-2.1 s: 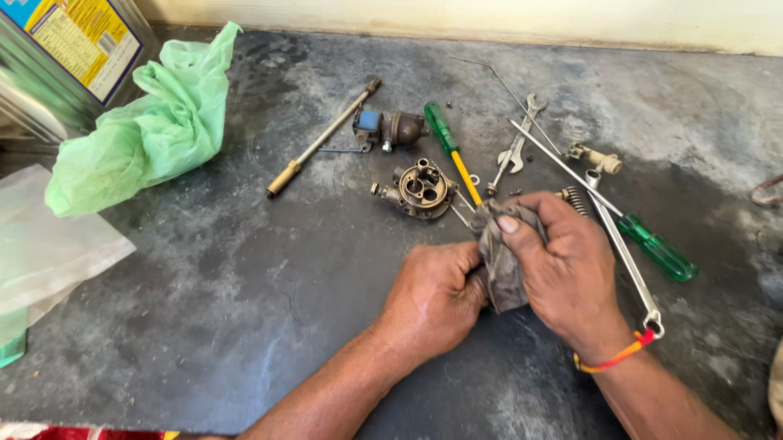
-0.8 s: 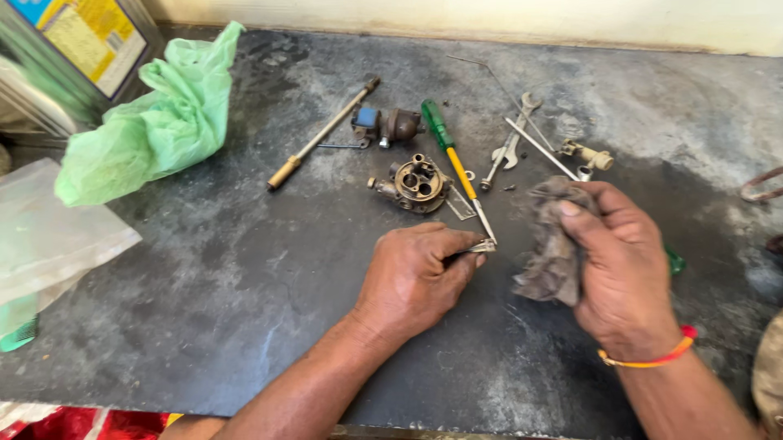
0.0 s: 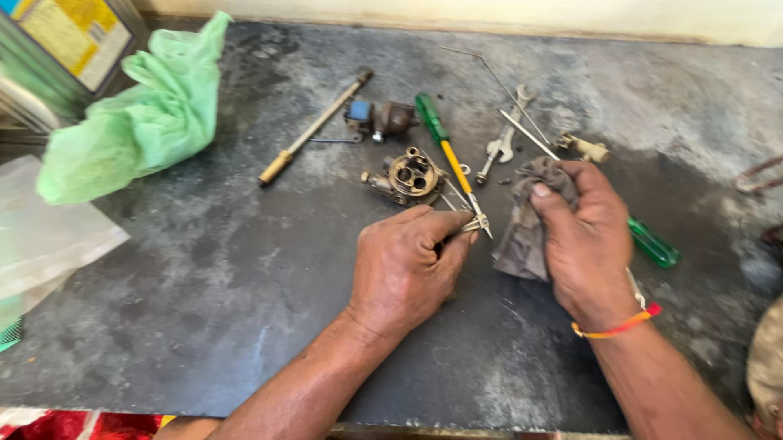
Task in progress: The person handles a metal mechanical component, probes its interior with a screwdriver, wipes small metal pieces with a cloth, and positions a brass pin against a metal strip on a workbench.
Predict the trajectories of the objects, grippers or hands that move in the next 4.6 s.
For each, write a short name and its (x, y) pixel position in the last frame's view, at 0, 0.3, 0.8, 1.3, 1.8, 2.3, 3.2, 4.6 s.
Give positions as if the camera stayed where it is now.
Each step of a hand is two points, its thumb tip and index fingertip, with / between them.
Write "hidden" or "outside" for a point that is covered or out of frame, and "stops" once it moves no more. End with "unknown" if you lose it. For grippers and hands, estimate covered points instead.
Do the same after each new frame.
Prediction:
grey cloth rag: (529, 222) (484, 252) (491, 253) (493, 254) (542, 227) (500, 235) (505, 240) (468, 321)
small brass pin: (473, 224) (469, 219) (462, 211) (465, 216) (469, 221) (474, 237) (451, 220) (419, 199)
left hand: (469, 236)/(466, 220) (460, 240)/(456, 233) (466, 220)/(460, 215) (467, 245)/(466, 226) (467, 239)/(458, 220) (467, 250)/(459, 235) (444, 205)/(457, 208) (412, 174)/(428, 179)
right hand: (534, 184)/(536, 168) (475, 233)/(475, 205) (487, 224)/(486, 208) (489, 230)/(488, 204) (555, 188)/(558, 159) (507, 204)/(503, 179) (511, 206)/(516, 185) (458, 285)/(457, 261)

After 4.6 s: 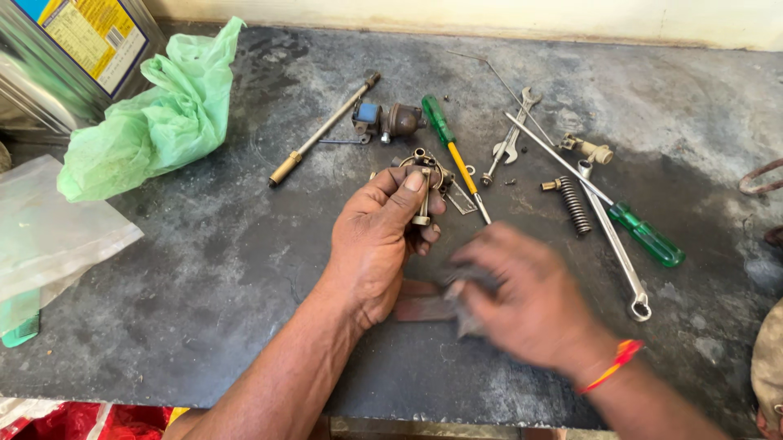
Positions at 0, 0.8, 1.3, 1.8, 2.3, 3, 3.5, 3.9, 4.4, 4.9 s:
grey cloth rag: (467, 315) (606, 264) stops
small brass pin: (423, 199) (434, 216) (456, 236) (457, 249) (454, 261) (447, 241) (448, 234) stops
green-handled screwdriver with yellow shaft: (454, 150) (454, 150) (458, 159) (456, 163) (472, 157) (591, 79) (571, 192) (564, 192) (554, 198) (555, 197)
left hand: (417, 174)/(432, 180) (426, 203)/(432, 190) (448, 224)/(456, 208) (456, 237)/(461, 220) (453, 251)/(460, 231) (443, 230)/(449, 210) (444, 221)/(449, 203) (439, 220)/(444, 201) stops
right hand: (461, 284)/(460, 261) (474, 231)/(482, 213) (489, 219)/(512, 208) (507, 221)/(522, 207) (531, 196)/(527, 187) (567, 186)/(576, 169) (473, 211)/(473, 201) (467, 213)/(473, 202) (464, 219)/(470, 212) (464, 232)/(468, 224)

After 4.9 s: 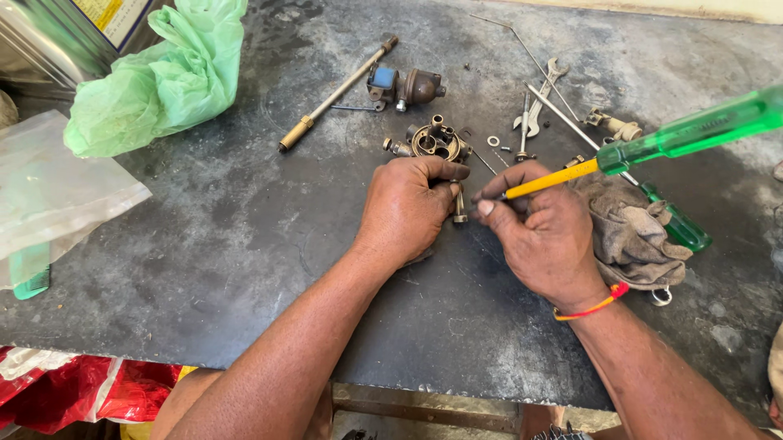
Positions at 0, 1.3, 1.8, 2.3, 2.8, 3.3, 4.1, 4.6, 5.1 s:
grey cloth rag: (634, 238) (634, 238) (634, 238) (634, 238) (634, 238) (634, 238) (634, 238) (634, 238) (598, 209)
small brass pin: (459, 203) (460, 203) (460, 206) (456, 201) (457, 199) (464, 202) (468, 203) (476, 197) (486, 190)
green-handled screwdriver with yellow shaft: (590, 166) (618, 180) (612, 187) (594, 193) (581, 215) (643, 167) (724, 46) (711, 136) (707, 131)
left hand: (455, 186)/(463, 169) (456, 185)/(467, 170) (451, 186)/(465, 174) (447, 184)/(460, 173) (445, 184)/(457, 173) (452, 190)/(460, 179) (458, 191)/(461, 178) (466, 201)/(457, 198) (473, 189)/(470, 173)
right hand: (483, 204)/(488, 195) (493, 197)/(497, 186) (488, 200)/(494, 188) (482, 211)/(484, 201) (483, 210)/(486, 206) (505, 192)/(513, 183) (598, 141)/(608, 101) (699, 181)/(725, 157) (569, 226)/(586, 194)

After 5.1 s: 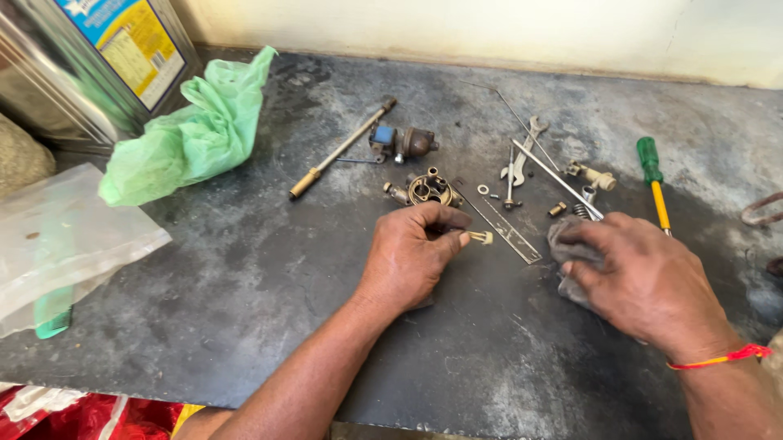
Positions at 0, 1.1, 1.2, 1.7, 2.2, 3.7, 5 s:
grey cloth rag: (575, 254) (533, 254) (562, 252) (514, 286) (502, 290) (519, 300) (530, 265)
small brass pin: (478, 237) (494, 254) (476, 238) hidden hidden hidden (492, 247)
left hand: (466, 236)/(464, 221) (478, 262)/(481, 252) (459, 238)/(458, 217) (483, 258)/(475, 244) (488, 260)/(481, 248) (478, 262)/(478, 241) (490, 263)/(479, 245)
right hand: (556, 269)/(570, 240) (542, 221)/(540, 212) (571, 210)/(574, 191) (512, 247)/(504, 236) (499, 264)/(495, 238) (514, 235)/(493, 231) (546, 246)/(535, 219)

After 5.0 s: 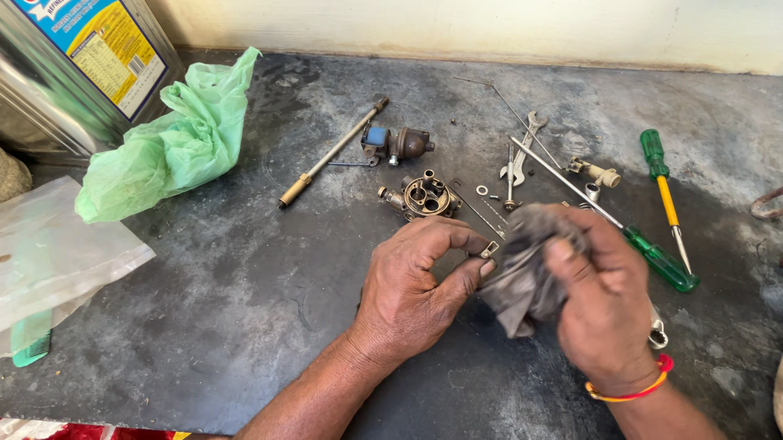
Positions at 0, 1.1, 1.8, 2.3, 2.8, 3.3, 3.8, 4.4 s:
grey cloth rag: (529, 269) (520, 302) (499, 310) (522, 295) (524, 291) (455, 353) (468, 362) (468, 362)
small brass pin: (488, 251) (477, 262) (480, 257) (482, 253) (497, 266) (453, 216) (477, 253) (475, 252)
flat metal strip (saw blade): (482, 208) (482, 208) (482, 208) (482, 208) (482, 208) (482, 208) (487, 216) (499, 235)
left hand: (487, 268)/(474, 249) (471, 239)/(480, 240) (486, 272)/(475, 256) (481, 265)/(474, 247) (496, 277)/(485, 261) (455, 228)/(445, 218) (487, 260)/(475, 257) (485, 258)/(474, 255)
right hand: (545, 248)/(533, 220) (535, 238)/(516, 230) (492, 260)/(494, 243) (523, 236)/(519, 221) (525, 219)/(520, 208) (438, 296)/(437, 239) (505, 244)/(519, 232) (511, 257)/(528, 245)

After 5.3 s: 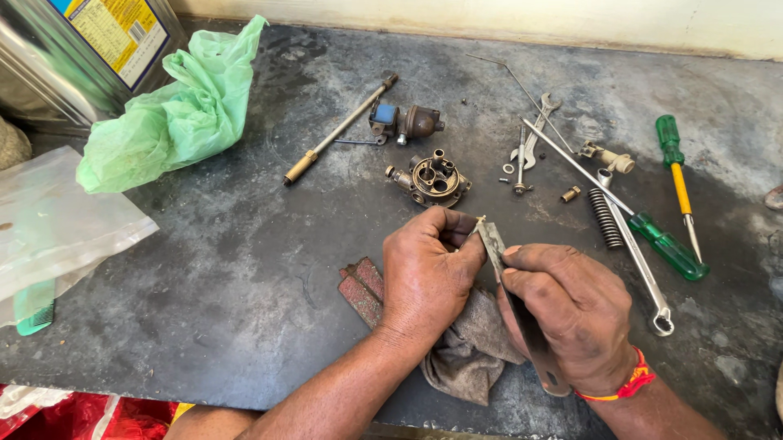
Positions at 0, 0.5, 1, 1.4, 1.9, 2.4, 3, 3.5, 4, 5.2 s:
flat metal strip (saw blade): (521, 308) (516, 313) (515, 310) (514, 307) (517, 294) (628, 234) (603, 239) (595, 246) (592, 252) (591, 258)
right hand: (497, 280)/(512, 276) (498, 287)/(504, 270) (499, 293)/(505, 269) (498, 300)/(504, 272) (497, 287)/(508, 270) (572, 226)/(584, 213) (548, 228)/(548, 212) (542, 236)/(544, 218) (529, 235)/(535, 222) (527, 240)/(537, 228)

